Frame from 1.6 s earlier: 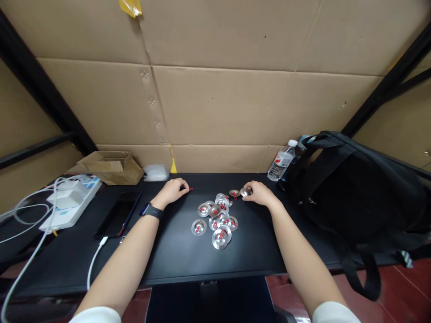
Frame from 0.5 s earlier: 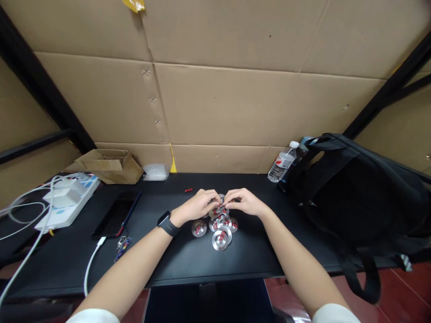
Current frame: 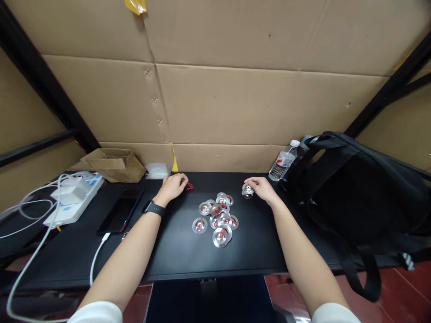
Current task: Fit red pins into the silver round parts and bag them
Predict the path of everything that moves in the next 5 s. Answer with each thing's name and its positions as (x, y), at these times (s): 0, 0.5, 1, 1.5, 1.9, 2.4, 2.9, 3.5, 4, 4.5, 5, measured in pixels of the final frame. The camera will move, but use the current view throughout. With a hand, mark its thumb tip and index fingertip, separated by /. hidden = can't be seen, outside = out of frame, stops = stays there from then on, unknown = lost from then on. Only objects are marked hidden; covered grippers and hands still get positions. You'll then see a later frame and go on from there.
silver round disc: (215, 210) (216, 209) (219, 203) (226, 205) (243, 194) (247, 193) (248, 193) (250, 193) (250, 193) hidden hidden
silver round disc: (204, 208) (204, 208) (204, 208) (204, 208) (204, 208) (205, 208) (214, 201) (222, 193) (222, 194) (243, 188) (247, 193)
red pin: hidden (216, 210) (216, 202) (215, 193) (189, 185) hidden hidden hidden hidden hidden hidden
red pin: hidden hidden hidden hidden hidden hidden (211, 198) (216, 196) (221, 193) (195, 186) hidden
left hand: (187, 180)/(187, 182) (211, 206)/(212, 204) (217, 205)/(218, 207) (213, 190)/(214, 193) (185, 183)/(186, 185) (204, 207)/(204, 201) (213, 199)/(216, 200) (215, 194)/(218, 189) (216, 195)/(217, 194) (193, 187)/(195, 187) (214, 207)/(216, 207)
right hand: (245, 181)/(243, 183) (246, 189)/(244, 189) (229, 197)/(226, 193) (226, 206)/(224, 203) (242, 191)/(241, 189) (249, 188)/(247, 187) (222, 204)/(221, 191) (220, 195)/(220, 184) (219, 202)/(217, 187) (242, 195)/(239, 183) (246, 199)/(245, 191)

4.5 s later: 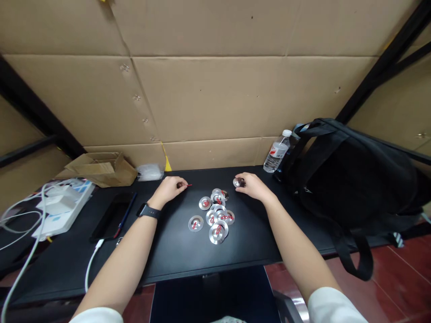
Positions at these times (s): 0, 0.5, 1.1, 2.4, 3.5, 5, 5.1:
silver round disc: (205, 204) (206, 204) (213, 195) (242, 187) (241, 187) hidden hidden
silver round disc: hidden hidden hidden (214, 198) (215, 193) (241, 187) (240, 187)
red pin: (205, 205) (207, 197) (209, 188) (191, 186) hidden hidden hidden
left hand: (187, 186)/(189, 186) (209, 204)/(211, 204) (204, 188)/(205, 190) (190, 189)/(195, 185) (209, 189)/(213, 188) (213, 199)/(217, 198) (216, 200)/(218, 200)
right hand: (236, 189)/(234, 178) (242, 193)/(240, 185) (216, 195)/(214, 178) (242, 192)/(237, 185) (211, 200)/(210, 188) (239, 192)/(237, 183) (237, 189)/(235, 180)

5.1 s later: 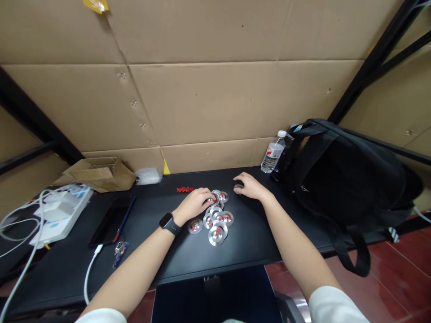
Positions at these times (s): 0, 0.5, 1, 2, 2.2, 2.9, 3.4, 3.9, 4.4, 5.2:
silver round disc: (213, 198) (218, 192) (217, 187) (238, 188) (238, 188) (238, 188) (238, 188) (238, 188) (238, 188) hidden
red pin: hidden (214, 192) (204, 182) (189, 189) (189, 188) hidden hidden hidden hidden hidden
left hand: (214, 201)/(217, 201) (213, 193)/(214, 195) (200, 183)/(200, 184) (190, 192)/(193, 188) (190, 190)/(192, 188) (192, 198)/(192, 198) (192, 185)/(191, 186) (183, 185)/(184, 185) (184, 195)/(189, 189) (187, 192)/(188, 192)
right hand: (235, 190)/(233, 181) (214, 200)/(211, 186) (217, 193)/(217, 181) (237, 195)/(234, 186) (237, 196)/(233, 186) (237, 196)/(233, 186) (237, 196)/(233, 186) (237, 195)/(233, 187) (237, 195)/(233, 186) (228, 198)/(220, 194)

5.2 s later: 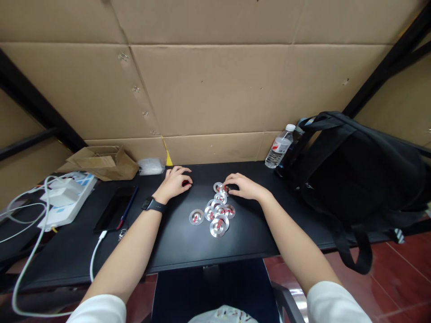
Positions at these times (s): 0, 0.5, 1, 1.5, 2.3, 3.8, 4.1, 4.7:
silver round disc: (225, 189) (229, 185) (216, 183) (214, 185) (241, 181) (246, 191) hidden hidden
silver round disc: hidden (218, 187) (218, 187) (218, 187) (218, 187) (220, 187) (221, 185) (243, 178)
red pin: hidden hidden (217, 182) (210, 186) (186, 179) hidden hidden hidden
red pin: hidden hidden hidden hidden hidden (218, 186) (213, 187) (186, 181)
left hand: (190, 184)/(191, 184) (188, 182)/(191, 175) (214, 185)/(214, 184) (206, 185)/(205, 186) (188, 181)/(190, 180) (218, 185)/(214, 183) (209, 187)/(211, 185) (185, 179)/(185, 181)
right hand: (230, 192)/(223, 187) (231, 184)/(230, 186) (215, 184)/(216, 183) (217, 189)/(216, 179) (239, 186)/(237, 181) (215, 192)/(208, 183) (222, 189)/(215, 180) (242, 184)/(241, 175)

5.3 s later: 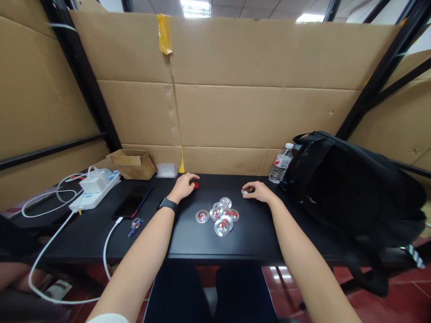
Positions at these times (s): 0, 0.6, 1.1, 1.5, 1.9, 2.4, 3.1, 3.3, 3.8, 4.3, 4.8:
silver round disc: hidden (226, 208) (221, 212) (226, 186) (223, 187) (244, 185) (246, 191) (246, 191) hidden hidden hidden
silver round disc: hidden hidden hidden (219, 204) (219, 204) (219, 204) (220, 204) (221, 204) (225, 193) (225, 188) (245, 190)
red pin: hidden hidden hidden (228, 186) (221, 188) (194, 181) hidden hidden hidden hidden hidden
red pin: hidden hidden hidden hidden hidden hidden hidden (223, 206) (226, 192) (227, 189) (194, 185)
left hand: (193, 184)/(200, 180) (215, 193)/(219, 193) (212, 191)/(216, 193) (221, 188)/(222, 187) (222, 190)/(223, 190) (193, 182)/(193, 181) (221, 203)/(222, 200) (225, 203)/(225, 206) (225, 192)/(226, 192) (223, 185)/(223, 186) (194, 185)/(194, 184)
right hand: (244, 197)/(243, 190) (229, 215)/(225, 210) (223, 216)/(223, 216) (227, 187)/(229, 188) (221, 192)/(222, 182) (241, 189)/(243, 182) (246, 198)/(245, 191) (246, 196)/(246, 189) (229, 198)/(226, 185) (221, 194)/(219, 179) (244, 195)/(244, 187)

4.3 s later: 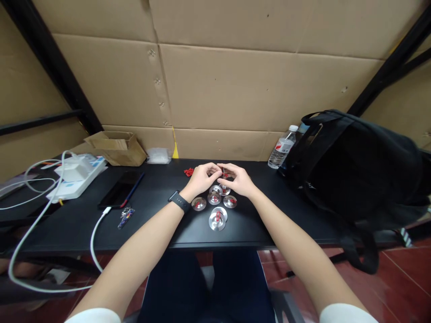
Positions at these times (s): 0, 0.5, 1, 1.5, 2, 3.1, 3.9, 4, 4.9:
silver round disc: (223, 174) (244, 175) hidden hidden hidden hidden hidden hidden hidden
silver round disc: (213, 197) (213, 197) (216, 197) (221, 182) (221, 173) hidden hidden hidden hidden
silver round disc: hidden (216, 192) (216, 192) (216, 192) (216, 192) (217, 190) (224, 176) (225, 177) (246, 176)
red pin: (226, 175) (189, 171) hidden hidden hidden hidden hidden hidden hidden
red pin: hidden hidden hidden hidden (226, 172) (195, 176) hidden hidden hidden
left hand: (221, 171)/(221, 172) (189, 171)/(188, 170) (217, 200)/(221, 199) (221, 177)/(224, 178) (221, 176)/(222, 177) (213, 191)/(219, 193) (223, 180)/(220, 177) (222, 180)/(221, 178) (215, 190)/(223, 185)
right hand: (219, 180)/(217, 165) (242, 181)/(242, 173) (239, 178)/(237, 171) (222, 186)/(217, 175) (221, 177)/(221, 168) (235, 180)/(231, 172) (223, 186)/(217, 171) (222, 187)/(217, 173) (243, 181)/(240, 173)

